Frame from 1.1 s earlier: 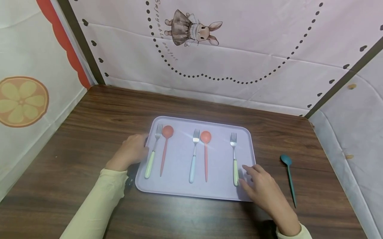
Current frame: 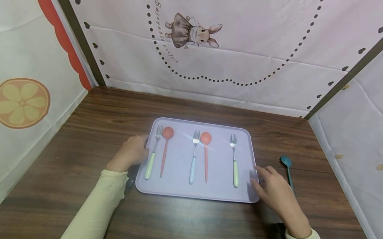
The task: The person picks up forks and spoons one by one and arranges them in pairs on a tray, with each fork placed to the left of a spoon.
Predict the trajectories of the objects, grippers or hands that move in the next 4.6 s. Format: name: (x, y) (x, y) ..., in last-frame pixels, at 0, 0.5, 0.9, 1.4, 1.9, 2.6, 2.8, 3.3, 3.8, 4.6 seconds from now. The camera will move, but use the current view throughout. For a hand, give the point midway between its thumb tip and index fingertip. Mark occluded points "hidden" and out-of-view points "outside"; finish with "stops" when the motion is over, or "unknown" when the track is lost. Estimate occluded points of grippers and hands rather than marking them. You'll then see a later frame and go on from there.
dark teal spoon: (289, 175) (289, 175) (289, 175) (289, 175) (289, 175) (289, 175) (288, 177) (287, 176) (285, 172) (275, 166)
right hand: (245, 174) (251, 173) (256, 174) (262, 175) (268, 176) (277, 179) (279, 180) (283, 182) (281, 179) (271, 174)

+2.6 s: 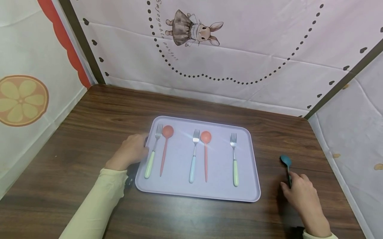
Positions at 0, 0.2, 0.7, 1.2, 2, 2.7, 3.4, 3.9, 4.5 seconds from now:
dark teal spoon: (289, 175) (289, 175) (288, 175) (287, 170) (277, 165) (268, 164) (257, 165) (251, 166) (246, 162)
right hand: (277, 178) (279, 179) (283, 181) (281, 178) (271, 173) (263, 170) (253, 170) (247, 171) (241, 171)

